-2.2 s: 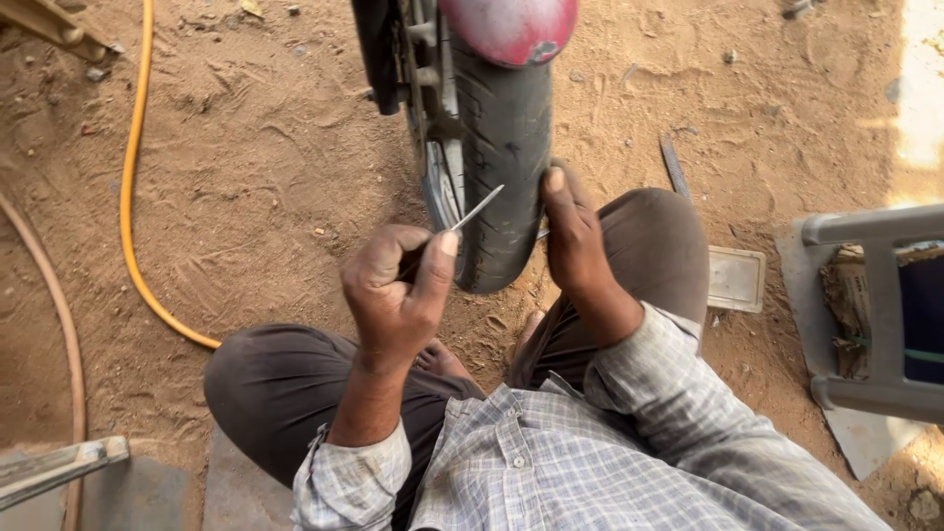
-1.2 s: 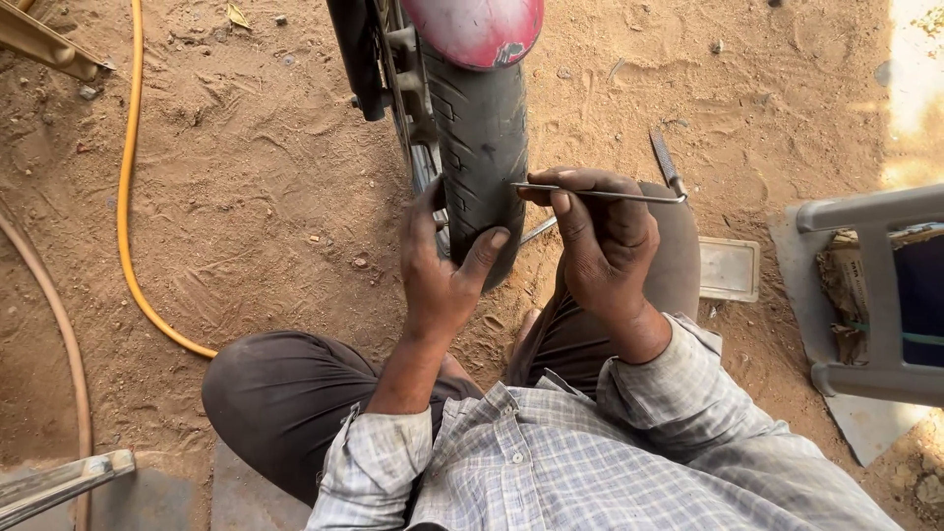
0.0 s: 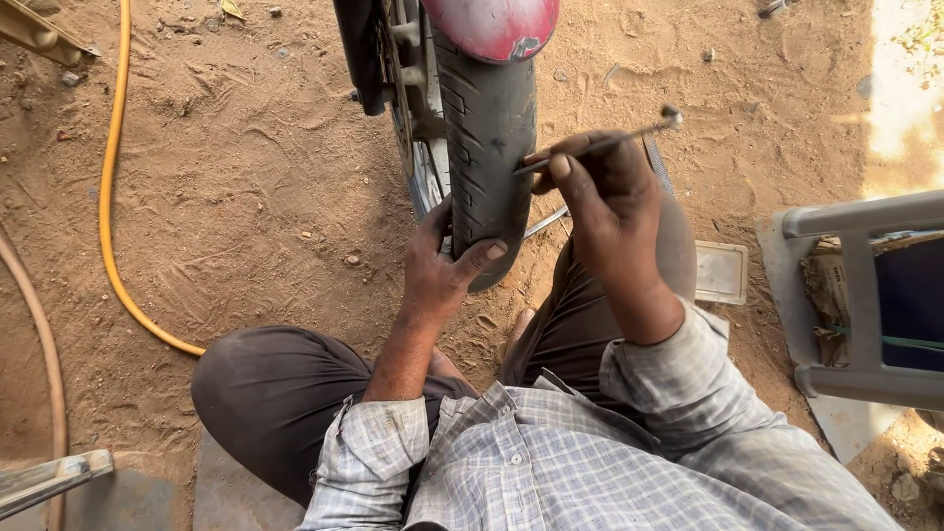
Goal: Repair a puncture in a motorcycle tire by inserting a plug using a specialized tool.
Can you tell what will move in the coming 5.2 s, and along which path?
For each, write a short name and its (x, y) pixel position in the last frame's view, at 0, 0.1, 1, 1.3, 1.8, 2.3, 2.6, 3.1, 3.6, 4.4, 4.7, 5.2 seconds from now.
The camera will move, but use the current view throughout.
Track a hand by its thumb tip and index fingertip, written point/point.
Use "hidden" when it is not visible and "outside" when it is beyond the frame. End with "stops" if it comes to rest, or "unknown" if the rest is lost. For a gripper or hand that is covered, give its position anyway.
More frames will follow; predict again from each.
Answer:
bent metal pick tool: (602, 145) (594, 134) (602, 181) (604, 148) (565, 263) (609, 166) (603, 153) (603, 149) (602, 183) (606, 187) stops
right hand: (564, 158)/(570, 145) (561, 153)/(561, 140) (547, 187)/(552, 176) (559, 168)/(556, 155) (533, 213)/(534, 204) (566, 175)/(573, 161) (565, 168)/(570, 155) (569, 168)/(565, 156) (560, 184)/(555, 168) (559, 182)/(550, 173) (563, 181)/(557, 168) (562, 184)/(553, 176)

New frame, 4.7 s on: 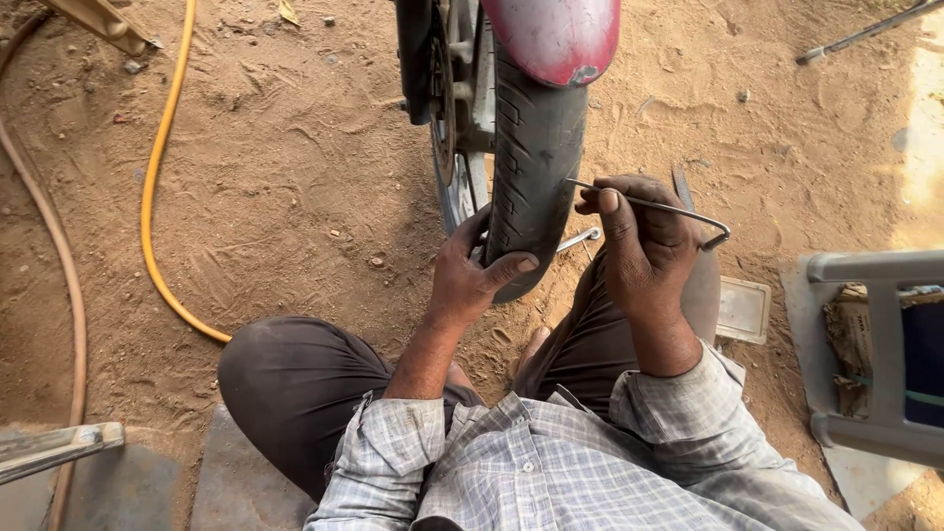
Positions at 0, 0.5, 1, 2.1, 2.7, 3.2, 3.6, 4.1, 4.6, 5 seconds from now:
bent metal pick tool: (653, 205) (649, 209) (611, 258) (643, 138) (652, 164) (657, 189) (613, 271) (651, 179) (647, 150) (643, 140)
right hand: (608, 196)/(601, 184) (607, 200)/(597, 191) (575, 210)/(580, 200) (602, 166)/(591, 167) (611, 178)/(597, 177) (608, 196)/(598, 191) (578, 213)/(587, 204) (605, 186)/(596, 178) (601, 172)/(593, 171) (600, 171)/(589, 176)

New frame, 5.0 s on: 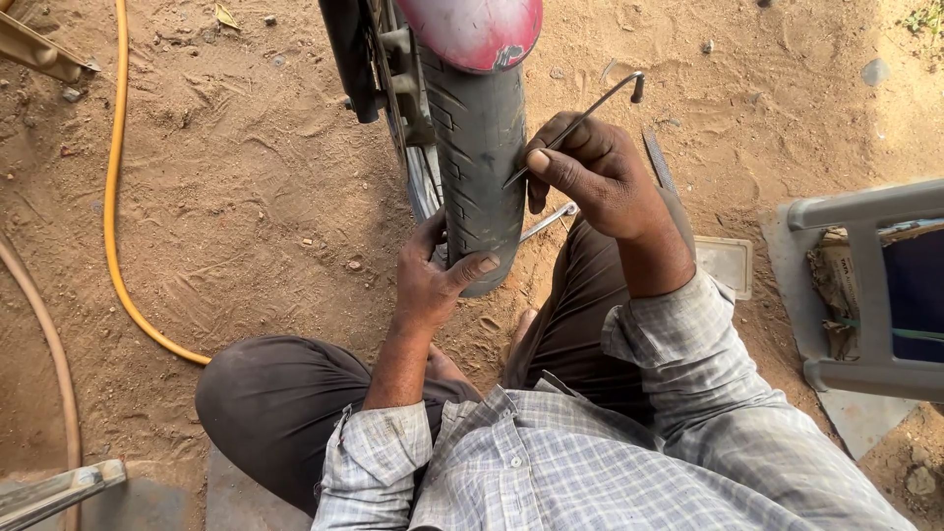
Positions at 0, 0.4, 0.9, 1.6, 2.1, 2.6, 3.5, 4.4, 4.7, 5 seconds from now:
bent metal pick tool: (580, 121) (581, 131) (587, 149) (592, 168) (587, 176) (588, 182) (586, 191) (552, 270) (542, 271) (483, 259)
right hand: (539, 159)/(531, 164) (542, 164)/(529, 171) (555, 177)/(540, 179) (553, 184)/(539, 176) (545, 199)/(531, 200) (551, 192)/(535, 182) (544, 194)/(540, 200) (511, 208)/(515, 196) (507, 224)/(502, 204) (504, 246)/(485, 212)

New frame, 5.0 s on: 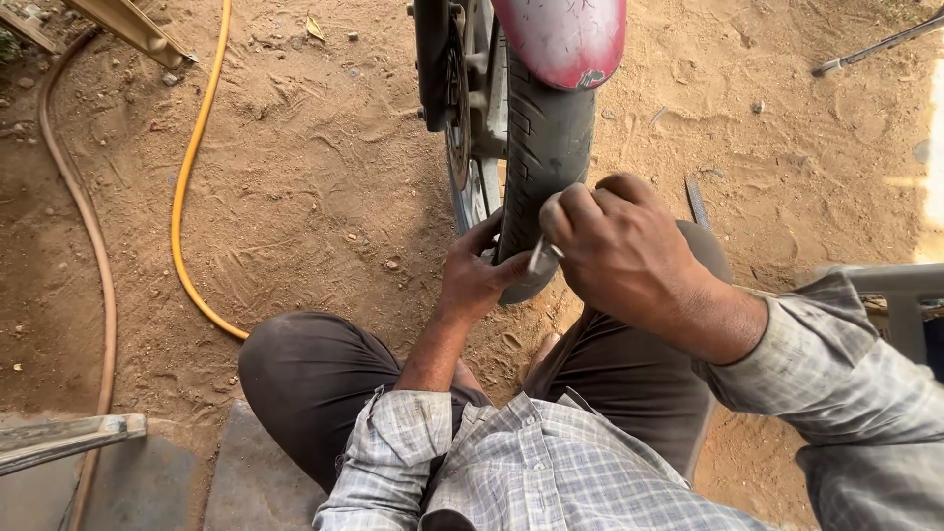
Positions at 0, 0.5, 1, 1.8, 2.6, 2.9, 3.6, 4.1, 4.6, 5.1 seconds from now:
bent metal pick tool: (543, 254) (501, 152) (635, 141) (659, 225) (653, 242) (628, 277) (653, 226) (659, 184) (661, 163) (666, 172)
right hand: (565, 245)/(554, 210) (537, 185)/(561, 193) (593, 191)/(606, 188) (603, 206)/(602, 195) (606, 210)/(603, 205) (588, 216)/(598, 207) (606, 199)/(601, 197) (612, 184)/(608, 191) (619, 170)/(615, 185) (623, 179)/(620, 189)

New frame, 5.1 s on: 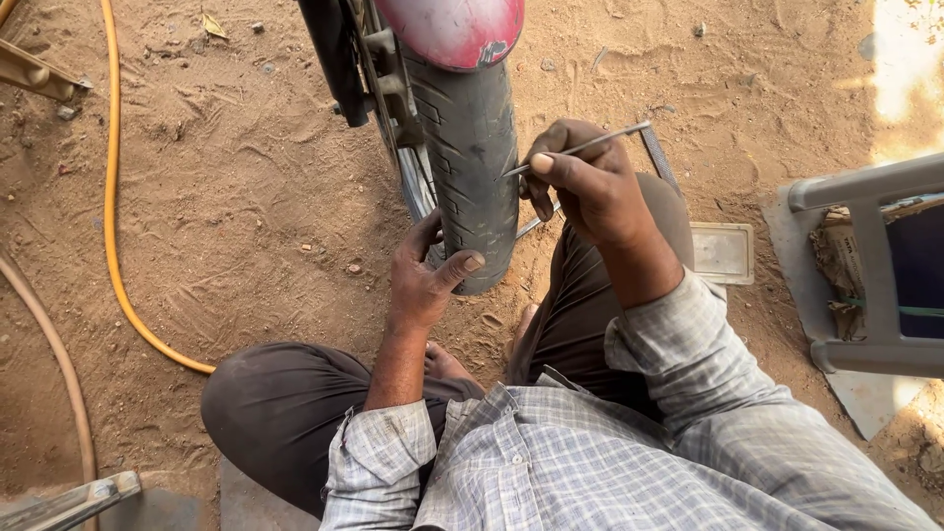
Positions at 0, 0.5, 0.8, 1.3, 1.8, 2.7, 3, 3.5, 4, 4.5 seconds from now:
bent metal pick tool: (581, 148) (584, 173) (566, 260) (576, 158) (575, 135) (563, 169) stops
left hand: (475, 264)/(455, 208) (475, 264)/(454, 211) (476, 263)/(456, 210) (476, 261)/(453, 208) (478, 269)/(456, 213) (441, 226)/(428, 202) (438, 226)/(460, 234) (432, 231)/(456, 223) (419, 227)/(428, 202) (427, 252)/(447, 223)
right hand: (539, 163)/(539, 173) (534, 178)/(540, 186) (505, 206)/(513, 191) (527, 165)/(529, 172) (527, 178)/(532, 189) (526, 168)/(513, 170) (525, 170)/(512, 172) (523, 169)/(512, 173) (525, 170)/(511, 168) (528, 168)/(520, 165)

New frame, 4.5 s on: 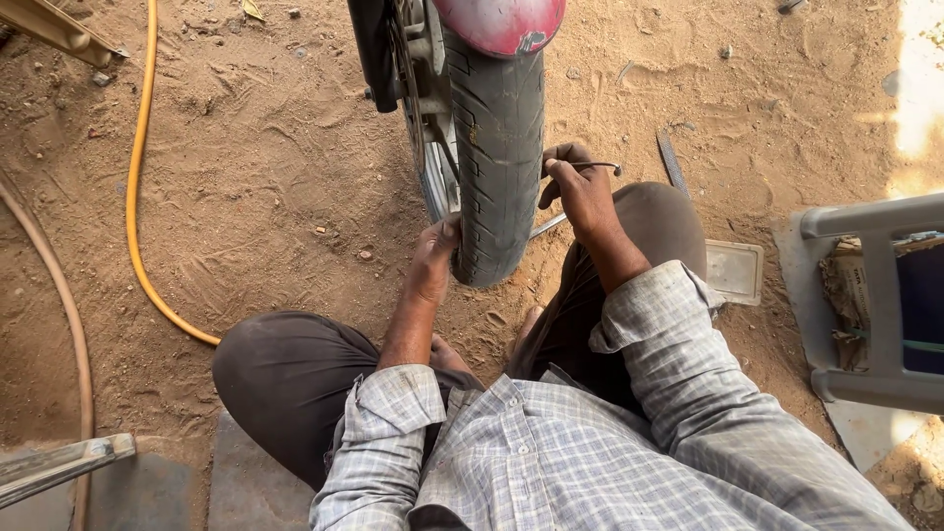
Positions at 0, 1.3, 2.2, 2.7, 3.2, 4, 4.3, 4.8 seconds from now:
bent metal pick tool: (580, 167) (568, 189) (553, 201) (552, 205) (550, 200) (548, 205) stops
left hand: (449, 234)/(467, 211) (447, 197)/(445, 200) (461, 217)/(440, 189) (451, 207)/(437, 203) (449, 208)/(440, 192) (437, 200)/(458, 193) (434, 200)/(456, 186) (432, 197)/(452, 184)
right hand: (552, 163)/(545, 160) (528, 195)/(511, 189) (524, 226)/(504, 196) (513, 231)/(504, 212) (514, 217)/(518, 209) (511, 222)/(509, 205) (510, 222)/(510, 204) (517, 225)/(514, 209)

